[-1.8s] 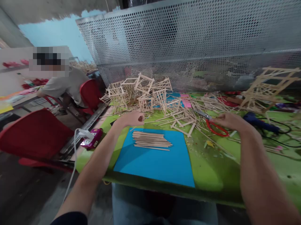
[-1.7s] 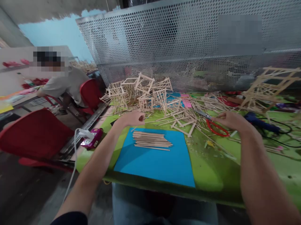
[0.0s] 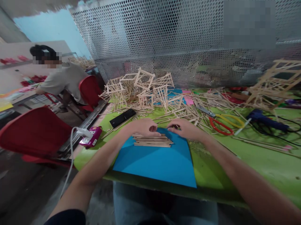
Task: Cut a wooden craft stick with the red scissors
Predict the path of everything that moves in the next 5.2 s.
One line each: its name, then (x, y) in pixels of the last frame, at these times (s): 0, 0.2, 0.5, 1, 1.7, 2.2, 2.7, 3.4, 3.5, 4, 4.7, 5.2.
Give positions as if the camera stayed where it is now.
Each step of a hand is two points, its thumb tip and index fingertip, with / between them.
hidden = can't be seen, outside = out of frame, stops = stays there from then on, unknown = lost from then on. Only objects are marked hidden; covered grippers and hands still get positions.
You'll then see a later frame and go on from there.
left hand: (161, 136)/(153, 134) (161, 125)/(154, 129) (160, 126)/(155, 131) (148, 107)/(164, 115) (158, 119)/(162, 117) (160, 122)/(167, 108) (159, 122)/(168, 112) (150, 118)/(150, 117) (150, 120)/(148, 119) stops
right hand: (168, 129)/(167, 130) (175, 119)/(176, 123) (180, 121)/(185, 125) (182, 121)/(186, 125) (180, 122)/(186, 125) (201, 102)/(183, 98) (205, 101)/(188, 96) (192, 113)/(194, 126) (193, 112)/(196, 125) (190, 114)/(195, 125) (187, 114)/(193, 126) (186, 115)/(194, 126)

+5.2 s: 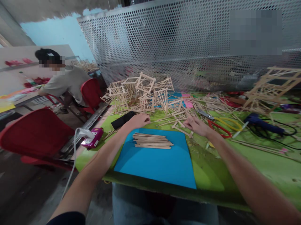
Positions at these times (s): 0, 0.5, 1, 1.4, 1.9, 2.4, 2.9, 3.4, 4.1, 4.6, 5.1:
scissors with red and yellow handles: (214, 122) (214, 122) (214, 122) (214, 122) (214, 122) (214, 122) (214, 122) (214, 122) (217, 116) (218, 112) (188, 116)
thin wooden craft stick: hidden hidden hidden hidden hidden (180, 120) (168, 121) (158, 114) (153, 114) (153, 107) (155, 114)
left hand: (150, 122)/(149, 123) (150, 122)/(148, 123) (150, 122)/(148, 123) (152, 121)/(150, 121) (151, 117)/(151, 117) (152, 112)/(151, 113) (163, 115)/(166, 115) (157, 110)/(158, 109) (156, 109)/(157, 109) (153, 107)/(154, 106) (157, 111)/(161, 109)
right hand: (186, 117)/(193, 128) (185, 118)/(176, 122) (183, 120)/(182, 121) (181, 120)/(177, 117) (179, 118)/(178, 118) (178, 116)/(176, 116) (167, 122)/(168, 125) (168, 132)/(168, 134) unknown

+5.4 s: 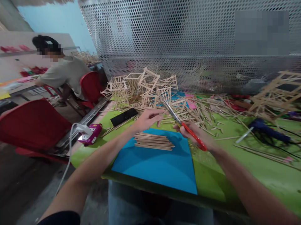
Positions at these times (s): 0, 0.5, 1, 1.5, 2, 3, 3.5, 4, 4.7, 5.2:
thin wooden craft stick: (160, 119) (163, 118) (163, 119) (163, 118) (164, 118) stops
left hand: (165, 116)/(169, 115) (164, 118)/(170, 115) (163, 118)/(169, 114) (163, 119)/(170, 115) (164, 118)/(170, 115) (166, 119)/(169, 121) (165, 119)/(170, 121) (166, 119)/(169, 122) (167, 120)/(169, 124) (166, 120)/(167, 126)

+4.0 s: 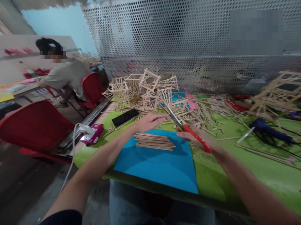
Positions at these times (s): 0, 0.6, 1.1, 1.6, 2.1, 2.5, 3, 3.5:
right hand: (176, 134)/(181, 137) (174, 135)/(179, 137) (176, 136)/(180, 139) (174, 135)/(181, 140) (173, 135)/(178, 132) (176, 138)/(179, 136) (175, 137)/(177, 132) (174, 132)/(185, 136)

